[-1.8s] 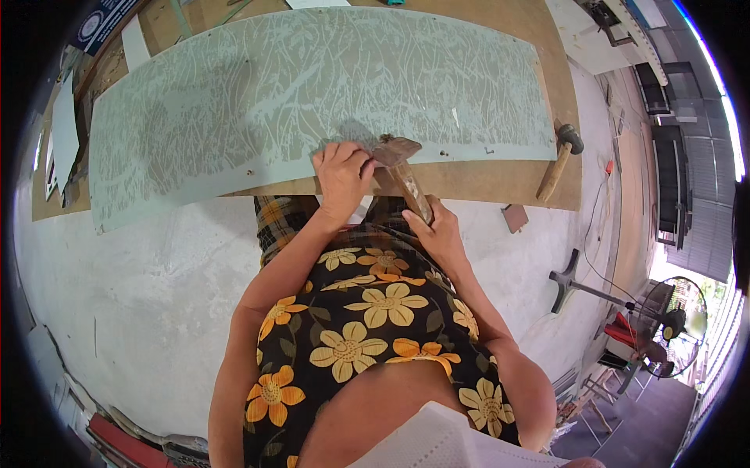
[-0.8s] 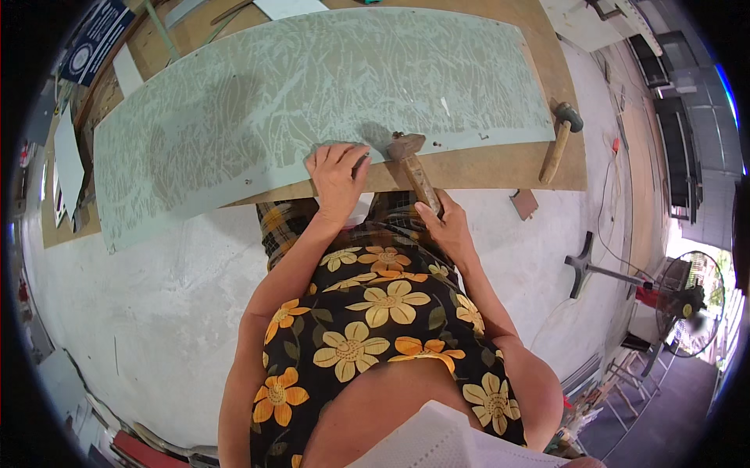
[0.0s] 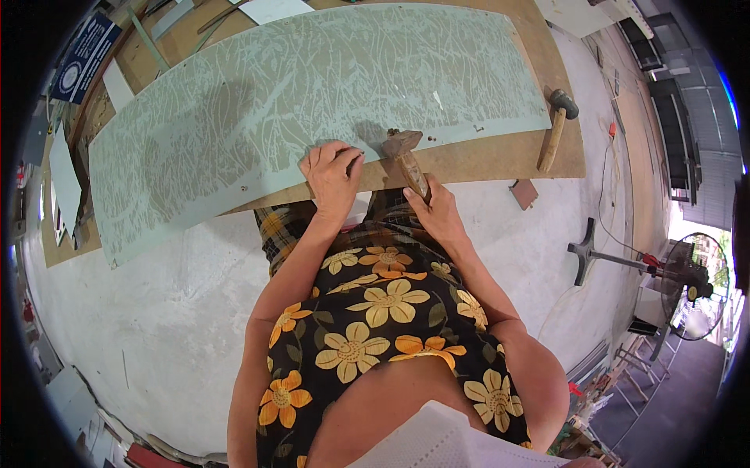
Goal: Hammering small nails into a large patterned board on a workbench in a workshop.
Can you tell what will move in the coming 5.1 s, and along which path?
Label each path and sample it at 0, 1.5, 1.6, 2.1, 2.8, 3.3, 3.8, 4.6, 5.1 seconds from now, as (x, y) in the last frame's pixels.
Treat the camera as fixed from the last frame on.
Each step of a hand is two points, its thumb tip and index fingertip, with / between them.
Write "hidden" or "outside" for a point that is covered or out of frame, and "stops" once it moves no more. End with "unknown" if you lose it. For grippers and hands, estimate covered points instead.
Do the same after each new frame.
wooden-handled steel hammer: (408, 161) (394, 164) (386, 165) (388, 164) (385, 162) (404, 163) (442, 170) (497, 174) (439, 168)
right hand: (407, 192)/(420, 182) (398, 193)/(409, 178) (395, 193)/(408, 179) (396, 195)/(408, 180) (392, 193)/(405, 181) (406, 193)/(415, 183) (437, 198)/(440, 194) (489, 189)/(483, 193) (441, 192)/(438, 186)

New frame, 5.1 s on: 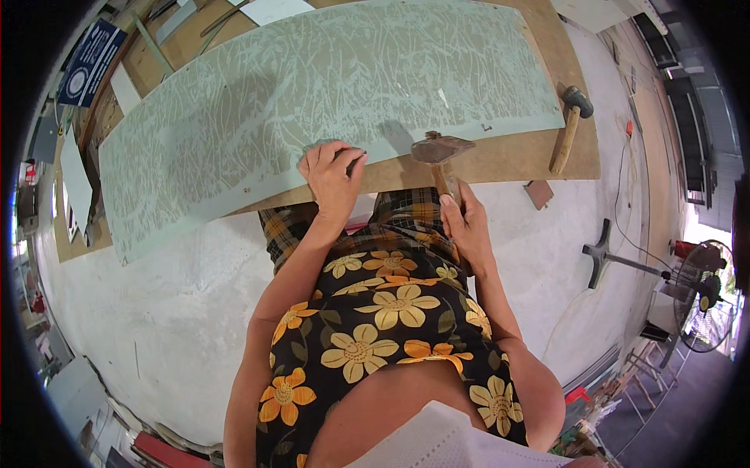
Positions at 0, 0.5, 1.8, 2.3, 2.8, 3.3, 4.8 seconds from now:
wooden-handled steel hammer: (443, 170) (398, 159) (389, 162) (402, 114) (420, 17) outside outside
right hand: (444, 195)/(442, 188) (406, 191)/(408, 167) (400, 189)/(404, 163) (408, 144)/(406, 119) (423, 43)/(434, 20) outside (514, 138)/(517, 129)

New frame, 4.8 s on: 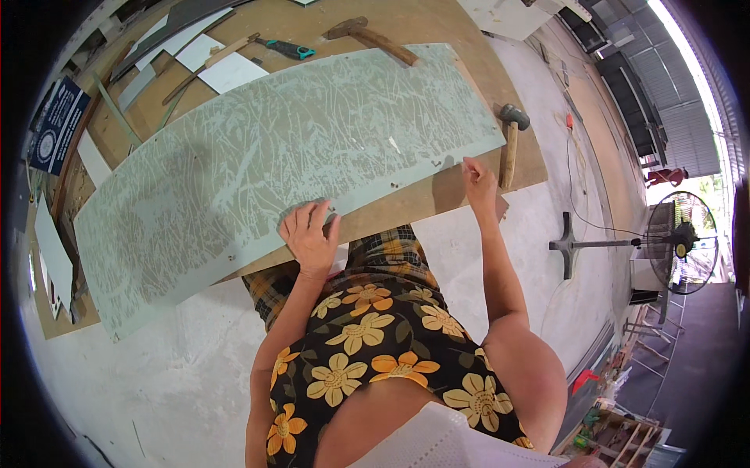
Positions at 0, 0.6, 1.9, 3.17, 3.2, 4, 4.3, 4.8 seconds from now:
left hand: (334, 218)/(327, 203) (337, 222)/(323, 202) (328, 228)/(324, 212) (312, 213)/(309, 211) (311, 213)/(308, 212) (154, 244)/(148, 249) (168, 256)/(158, 260) (214, 245)/(201, 244)
right hand: (463, 168)/(464, 159) (408, 162)/(402, 152) (448, 204)/(446, 197) (444, 173)/(445, 164) stops

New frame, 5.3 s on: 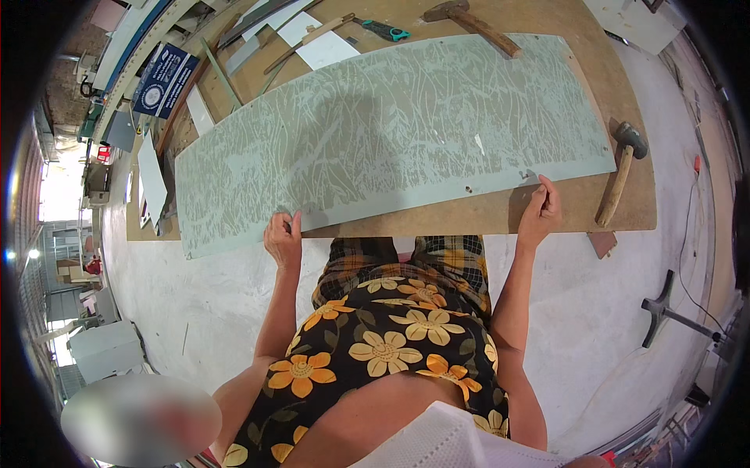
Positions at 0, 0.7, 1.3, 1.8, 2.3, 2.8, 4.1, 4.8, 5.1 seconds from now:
left hand: (296, 215)/(289, 224) (247, 169)/(251, 172) (283, 105)/(285, 103) (333, 76)/(325, 74) (305, 61)/(311, 62) (385, 67)/(387, 67) (222, 149)/(225, 146) (170, 152)/(177, 151) (188, 204)/(192, 196)
right hand: (541, 187)/(539, 176) (540, 190)/(539, 180) (539, 190)/(538, 179) (535, 190)/(534, 180) (530, 190)/(532, 180) (525, 188)/(525, 177) (548, 186)/(549, 175) stops

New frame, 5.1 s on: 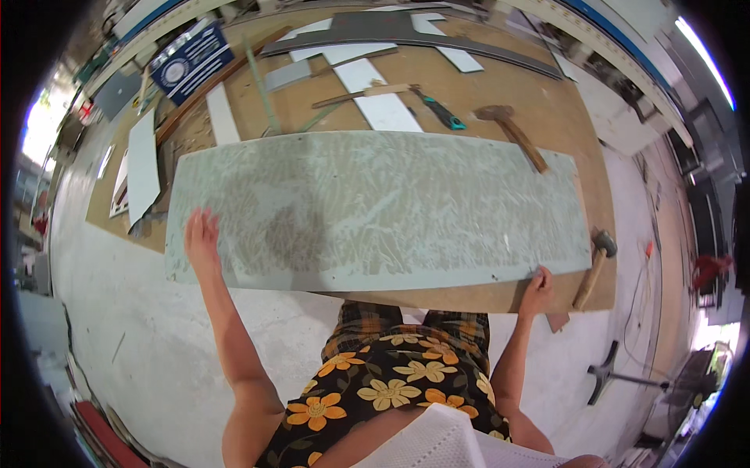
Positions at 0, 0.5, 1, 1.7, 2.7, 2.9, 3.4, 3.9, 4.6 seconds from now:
large pale green patterned board: (381, 211) (386, 209) (400, 201) (411, 194) (384, 201) (352, 219) stops
left hand: (195, 219)/(197, 209) (291, 282)/(297, 292) (290, 271)/(292, 275) (287, 251)/(289, 251) (323, 312)/(314, 298) (333, 320)/(320, 300) (318, 341)/(296, 327) (321, 401)/(319, 403) (330, 401)/(318, 409)
right hand: (541, 277)/(542, 269) (533, 276)/(537, 266) (516, 283)/(535, 270) (511, 273)/(533, 262) (521, 271)/(540, 260) (524, 271)/(541, 260) (524, 268)/(539, 256) (539, 263)/(551, 253) (453, 261)/(456, 238)

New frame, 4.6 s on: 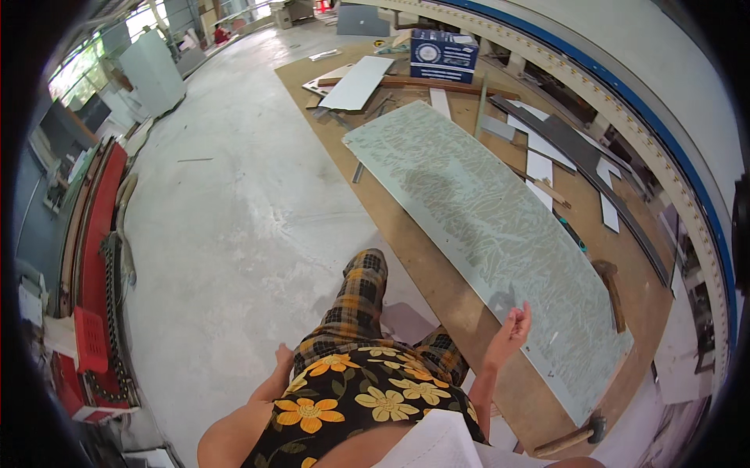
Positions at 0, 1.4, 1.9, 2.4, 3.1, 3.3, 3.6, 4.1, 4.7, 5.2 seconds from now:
left hand: (298, 348)/(282, 344) (299, 383)/(294, 384) (303, 355)/(304, 358) (307, 354)/(306, 358) (312, 365)/(310, 363) (313, 368)/(311, 365) (311, 372)/(311, 373) (314, 375)/(311, 373) (313, 373)/(312, 379) (314, 373)/(314, 378)
right hand: (511, 314)/(524, 302) (449, 283)/(459, 272) (441, 286)/(450, 272) (435, 288)/(444, 273) (434, 286)/(444, 272) (436, 286)/(443, 272) (436, 285)/(444, 272) (435, 285)/(444, 271) (439, 285)/(446, 271) (441, 283)/(448, 268)

